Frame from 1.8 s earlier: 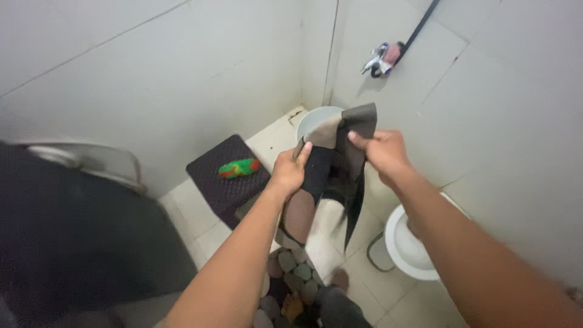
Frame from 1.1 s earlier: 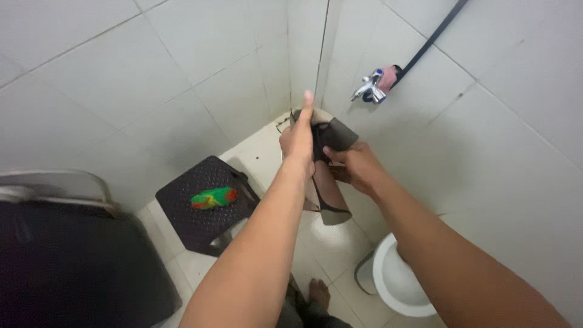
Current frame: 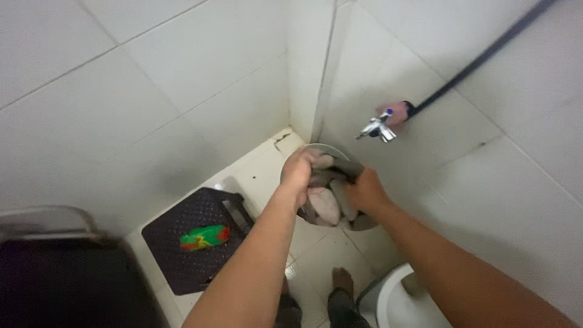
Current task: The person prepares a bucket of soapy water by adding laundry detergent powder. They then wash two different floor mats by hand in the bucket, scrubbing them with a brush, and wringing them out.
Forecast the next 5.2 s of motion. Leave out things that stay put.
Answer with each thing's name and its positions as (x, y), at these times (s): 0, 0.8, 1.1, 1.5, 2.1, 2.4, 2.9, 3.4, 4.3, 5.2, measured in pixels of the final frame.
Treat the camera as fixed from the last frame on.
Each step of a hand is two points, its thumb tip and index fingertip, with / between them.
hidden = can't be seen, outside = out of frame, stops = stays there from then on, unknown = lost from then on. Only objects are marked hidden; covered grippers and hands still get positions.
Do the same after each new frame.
pebble-patterned floor mat: (328, 191) (311, 185) (307, 186) (307, 193) (310, 191) (308, 187) (311, 188) (308, 194) (311, 195) (317, 188)
left hand: (309, 159)/(304, 145) (296, 163)/(306, 151) (301, 175)/(300, 161) (309, 212)/(307, 214) (306, 167)/(309, 172) (308, 176)/(304, 179) (303, 176)/(303, 180) (298, 176)/(296, 179) (304, 189)/(303, 194) (300, 168)/(293, 171)
right hand: (340, 184)/(343, 177) (331, 181)/(327, 164) (323, 185)/(314, 166) (318, 202)/(307, 190) (298, 190)/(296, 187) (305, 196)/(304, 191) (311, 196)/(312, 199) (316, 187)/(315, 194) (325, 187)/(322, 190) (341, 165)/(340, 170)

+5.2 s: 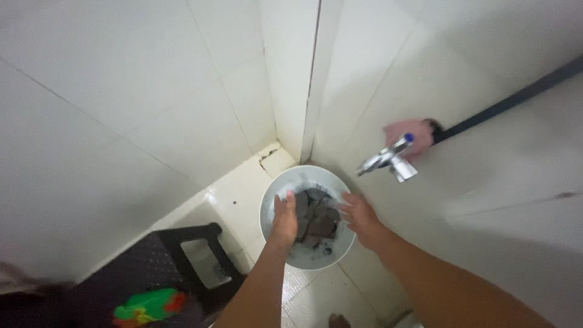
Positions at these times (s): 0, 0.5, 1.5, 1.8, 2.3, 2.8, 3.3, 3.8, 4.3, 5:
left hand: (289, 196)/(282, 198) (319, 175)/(293, 164) (304, 141)/(286, 142) (281, 152)/(276, 149) (219, 271)/(210, 254) outside outside outside outside outside
right hand: (347, 193)/(345, 197) (363, 166)/(357, 167) (373, 153)/(366, 156) (355, 159)/(353, 158) (300, 233)/(299, 194) outside/(185, 312) outside outside outside outside

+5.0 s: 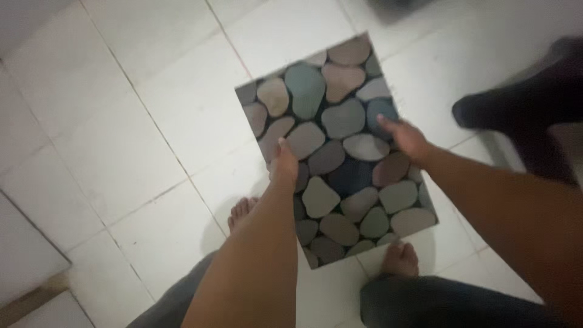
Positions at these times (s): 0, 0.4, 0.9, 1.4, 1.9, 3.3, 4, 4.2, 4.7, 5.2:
pebble-patterned floor mat: (335, 153) (346, 157) (359, 122) hidden hidden hidden hidden hidden hidden hidden
left hand: (281, 138)/(275, 144) (299, 152)/(286, 159) (288, 115)/(258, 132) unknown
right hand: (374, 119)/(396, 123) (385, 130)/(401, 132) (450, 107)/(444, 111) unknown

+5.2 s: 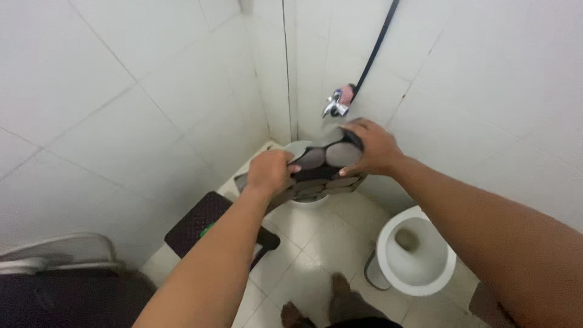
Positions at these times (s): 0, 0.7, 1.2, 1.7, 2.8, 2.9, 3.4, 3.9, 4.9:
pebble-patterned floor mat: (315, 169) (303, 154) (302, 174) (305, 180) (302, 188) (304, 189) (307, 189) (305, 190) (301, 182)
left hand: (298, 173)/(287, 170) (283, 153)/(279, 150) (284, 173)/(285, 163) (302, 186)/(301, 177) (310, 194)/(301, 195) (311, 195)/(301, 197) (292, 172)/(284, 179) (290, 180)/(287, 190) (287, 179)/(285, 193)
right hand: (345, 177)/(344, 130) (326, 153)/(318, 141) (314, 177)/(303, 158) (315, 195)/(305, 182) (306, 183)/(311, 189) (306, 184)/(308, 191) (311, 153)/(310, 161) (308, 150)/(307, 157) (302, 149)/(299, 159)

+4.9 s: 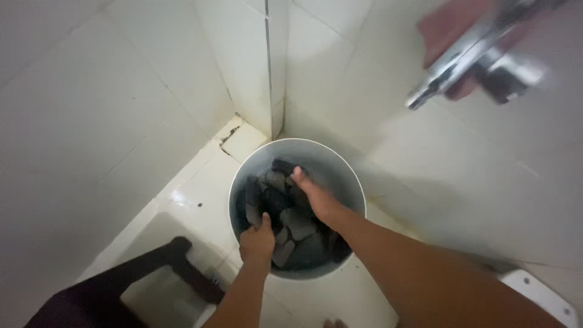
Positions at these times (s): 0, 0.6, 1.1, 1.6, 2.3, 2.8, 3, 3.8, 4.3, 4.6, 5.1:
pebble-patterned floor mat: (293, 220) (315, 210) stops
dark floor mat with gold border: hidden (291, 239) (310, 220) (320, 201) (262, 219) (138, 288) (114, 281) outside outside outside outside
left hand: (265, 212)/(262, 234) (264, 190)/(275, 232) (312, 148)/(296, 149) (307, 197)/(281, 197) (302, 114)/(285, 132) (93, 242)/(80, 215) (55, 317)/(32, 299) unknown
right hand: (295, 166)/(287, 177) (281, 152)/(266, 162) (285, 163)/(287, 171) (345, 174)/(342, 175) (292, 152)/outside (145, 191)/(129, 147) outside outside outside (72, 326)/(49, 256) outside/(6, 271)

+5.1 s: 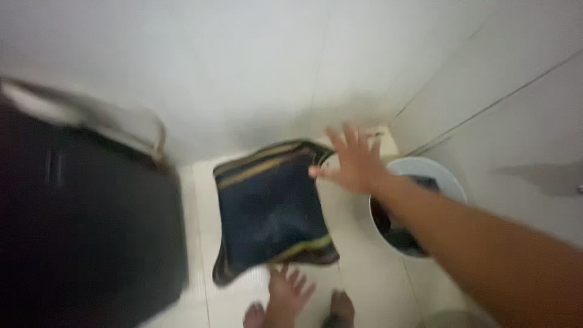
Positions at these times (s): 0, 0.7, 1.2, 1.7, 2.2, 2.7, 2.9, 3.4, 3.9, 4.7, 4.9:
dark floor mat with gold border: (271, 211) (271, 211) (278, 204) (271, 200) (272, 209) (252, 221) (252, 221) (252, 221) (265, 201) (262, 199) (268, 198)
green and orange scrub brush: hidden hidden hidden hidden hidden (266, 285) (254, 195) (268, 178) (277, 198) (275, 180) (284, 149)
left hand: (269, 266)/(287, 266) (258, 300)/(289, 267) (291, 251)/(299, 244) (304, 221)/(311, 223) (291, 245)/(297, 242) (265, 275)/(271, 284) (274, 220)/(275, 221) (271, 209)/(251, 188) (291, 237)/(256, 191) (292, 250)/(258, 194) (291, 251)/(257, 193)
right hand: (311, 176)/(330, 128) (272, 211)/(281, 160) (274, 215)/(277, 167) (277, 219)/(286, 195) (279, 232)/(289, 208) (256, 210)/(275, 148) (238, 174)/(276, 126) (273, 192)/(290, 147) (270, 216)/(287, 180) (276, 195)/(284, 173) (280, 158)/(297, 140)

